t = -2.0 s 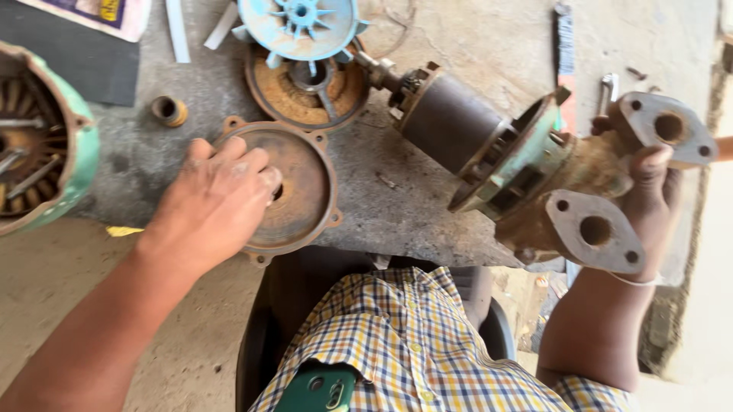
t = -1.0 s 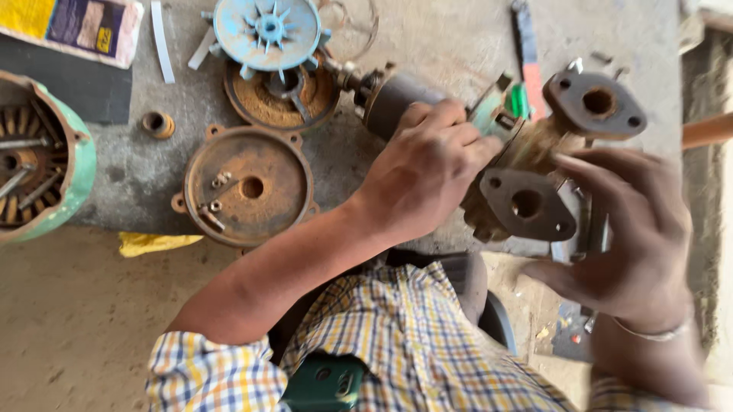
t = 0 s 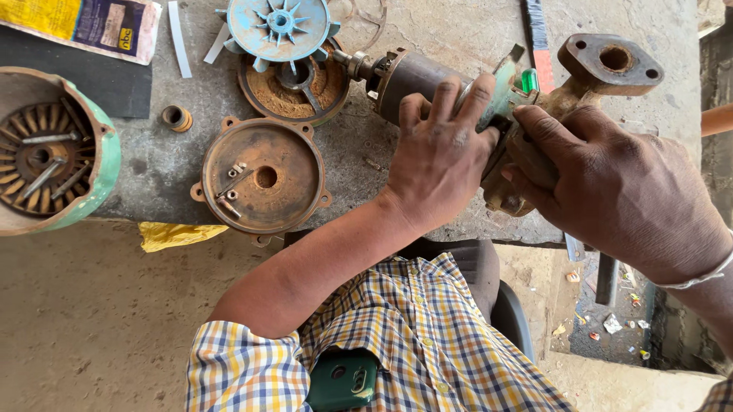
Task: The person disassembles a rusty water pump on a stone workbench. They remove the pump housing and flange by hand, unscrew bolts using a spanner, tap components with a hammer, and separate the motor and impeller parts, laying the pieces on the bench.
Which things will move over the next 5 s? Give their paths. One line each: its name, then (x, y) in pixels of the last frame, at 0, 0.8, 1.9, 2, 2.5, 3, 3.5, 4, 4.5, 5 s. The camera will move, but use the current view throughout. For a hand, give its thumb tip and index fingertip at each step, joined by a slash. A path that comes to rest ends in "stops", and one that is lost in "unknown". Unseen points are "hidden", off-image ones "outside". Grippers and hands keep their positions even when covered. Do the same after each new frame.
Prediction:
left hand: (481, 150)/(472, 145) (486, 140)/(476, 139) (496, 146)/(483, 140) (497, 146)/(484, 141) (494, 144)/(483, 132) (494, 149)/(487, 130) (496, 141)/(491, 132) (496, 137)/(491, 126) (502, 136)/(500, 123) (501, 137)/(490, 132)
right hand: (510, 173)/(525, 111) (514, 175)/(529, 113) (513, 181)/(528, 123) (514, 180)/(528, 127) (513, 177)/(534, 119) (518, 179)/(536, 111) stops

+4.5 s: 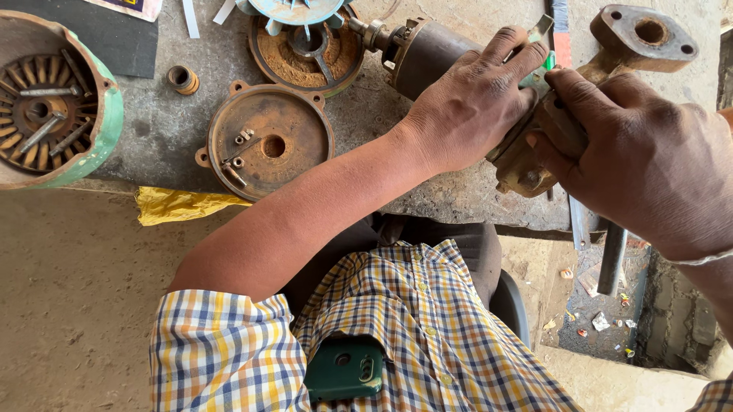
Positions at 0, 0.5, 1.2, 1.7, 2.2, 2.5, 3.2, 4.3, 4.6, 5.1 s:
left hand: (515, 108)/(513, 95) (514, 109)/(503, 105) (509, 111)/(499, 108) (501, 116)/(494, 114) (498, 112)/(513, 82) (494, 112)/(488, 105) (497, 113)/(501, 98) (494, 117)/(500, 91) (497, 118)/(498, 105) (498, 108)/(503, 95)
right hand: (531, 138)/(559, 74) (529, 139)/(557, 76) (531, 138)/(558, 77) (527, 144)/(554, 75) (526, 142)/(554, 76) (525, 143)/(552, 75) (525, 141)/(552, 78) (529, 149)/(552, 85) stops

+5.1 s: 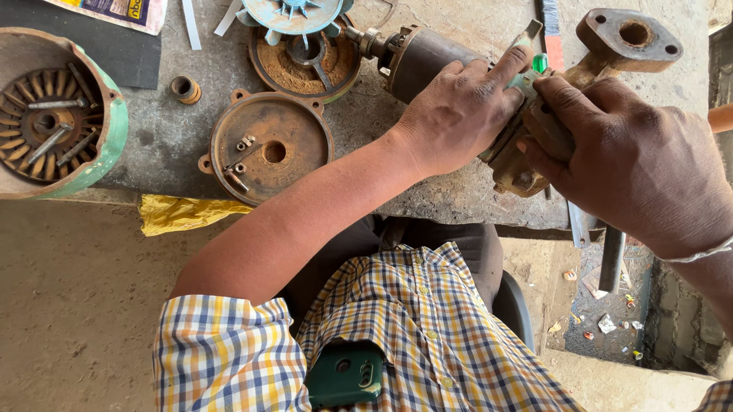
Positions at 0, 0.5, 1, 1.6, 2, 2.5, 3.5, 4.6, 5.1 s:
left hand: (494, 110)/(499, 96) (504, 112)/(497, 107) (498, 111)/(499, 97) (497, 113)/(492, 102) (457, 96)/(459, 94) (455, 112)/(462, 94) (491, 114)/(486, 103) (492, 123)/(484, 115) (489, 124)/(498, 96)

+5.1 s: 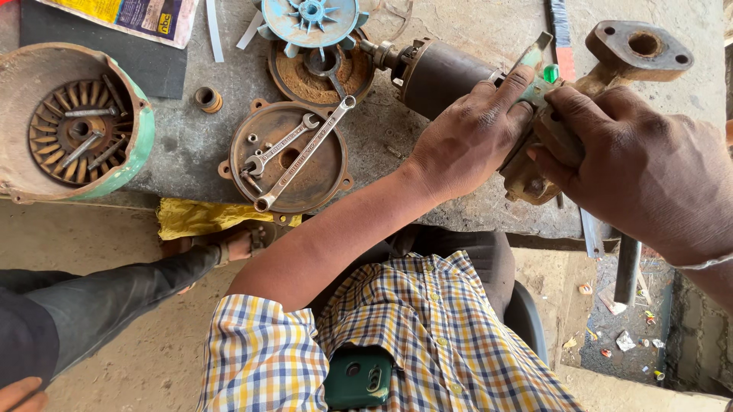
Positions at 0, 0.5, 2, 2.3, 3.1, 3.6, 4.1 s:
left hand: (503, 130)/(511, 103) (507, 122)/(512, 104) (504, 126)/(504, 121) (503, 128)/(509, 114) (505, 132)/(501, 121) (503, 123)/(499, 116) (515, 123)/(518, 101)
right hand: (534, 149)/(553, 93) (532, 148)/(551, 93) (531, 152)/(555, 104) (532, 150)/(556, 101) (535, 156)/(550, 106) (527, 155)/(546, 101) (534, 154)/(540, 121)

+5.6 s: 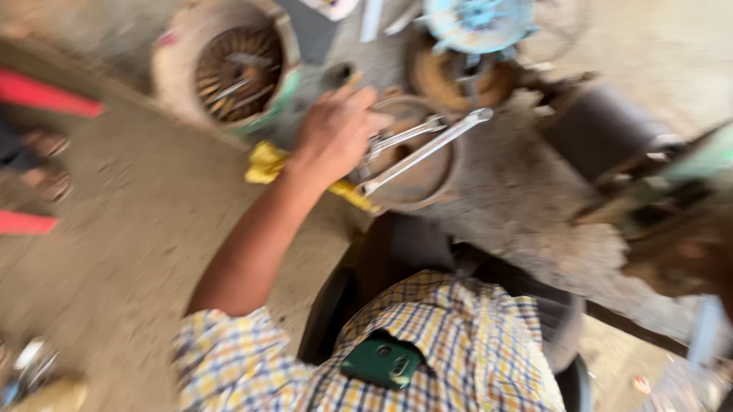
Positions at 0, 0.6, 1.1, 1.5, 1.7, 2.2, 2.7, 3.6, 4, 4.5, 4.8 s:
rusty water pump with rotor and flanged housing: (676, 189) (680, 175) (699, 186) (717, 182) (712, 189) (710, 194) (710, 192) (701, 195) (708, 192) stops
left hand: (372, 112)/(367, 114) (370, 90)/(395, 93) (438, 105)/(447, 89) outside (719, 139)/(725, 137) (692, 163)/(711, 158) (705, 155)/(716, 150) (701, 160)/(693, 163) (700, 184)/(703, 172) (707, 180)/(720, 160) (701, 180)/(709, 161)
right hand: (653, 248)/(682, 217) (640, 249)/(695, 230) (633, 273)/(708, 259) (622, 271)/(706, 254) (625, 271)/(713, 257) (630, 277)/(722, 265) (627, 279)/(723, 262) (627, 282)/(723, 257) (626, 277)/(724, 262) (626, 275)/(724, 262) (626, 282)/(729, 256)

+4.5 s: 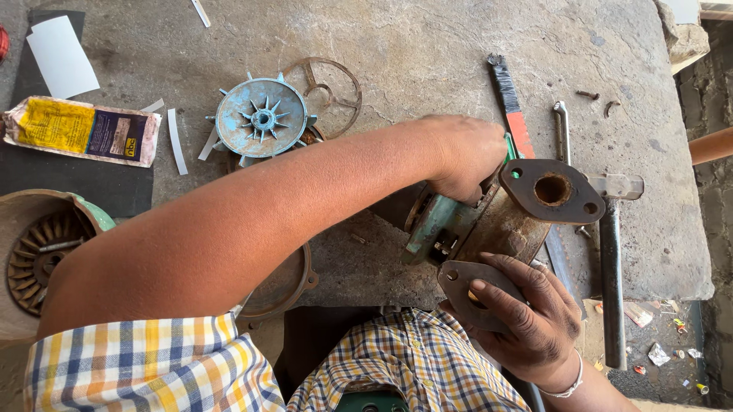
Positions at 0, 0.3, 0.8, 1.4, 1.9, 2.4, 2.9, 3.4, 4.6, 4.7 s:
left hand: (468, 200)/(472, 178) (466, 199)/(468, 180) (471, 203)/(470, 179) (465, 195)/(470, 176) (464, 194)/(468, 178) (463, 186)/(468, 182) (475, 176)/(490, 171) (464, 179)/(480, 158) (448, 226)/(442, 227) (457, 234)/(454, 226)
right hand: (444, 306)/(478, 280) (448, 310)/(477, 275) (447, 307)/(477, 279) (447, 310)/(476, 275) (447, 308)/(476, 278) (445, 309)/(476, 278) (446, 310)/(476, 282) (443, 306)/(476, 279) (475, 268)/(509, 226) (457, 275)/(486, 219)

